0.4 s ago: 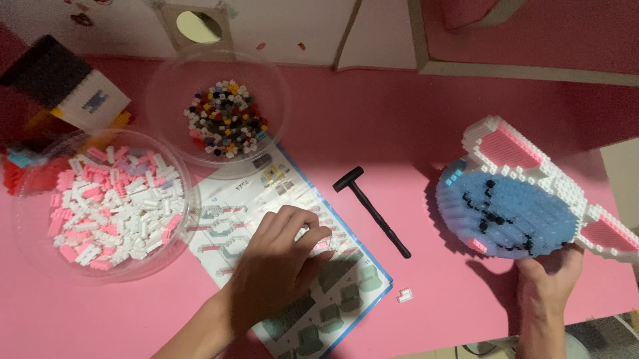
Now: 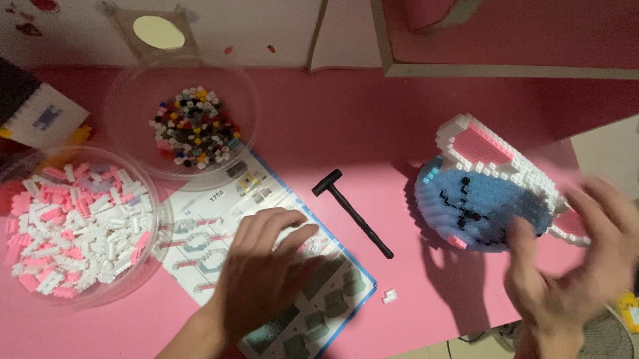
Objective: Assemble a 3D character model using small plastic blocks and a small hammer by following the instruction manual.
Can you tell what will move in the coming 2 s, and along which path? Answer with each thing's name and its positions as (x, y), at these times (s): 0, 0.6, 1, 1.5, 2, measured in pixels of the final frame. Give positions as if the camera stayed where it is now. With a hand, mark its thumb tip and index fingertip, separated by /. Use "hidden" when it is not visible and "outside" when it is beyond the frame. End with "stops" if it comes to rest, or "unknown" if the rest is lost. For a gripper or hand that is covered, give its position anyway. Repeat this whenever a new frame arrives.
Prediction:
blue block character head with pink and white ears: (494, 194) (489, 200) (479, 200) (484, 198) (484, 198)
left hand: (322, 256)/(316, 230) (488, 124)/(483, 123) (468, 114)/(448, 147) (301, 301)/(275, 275) (290, 270)/(280, 256)
right hand: (532, 221)/(580, 194) (486, 169)/(489, 136) (473, 176)/(494, 132) (346, 248)/(348, 231) (317, 276)/(320, 247)

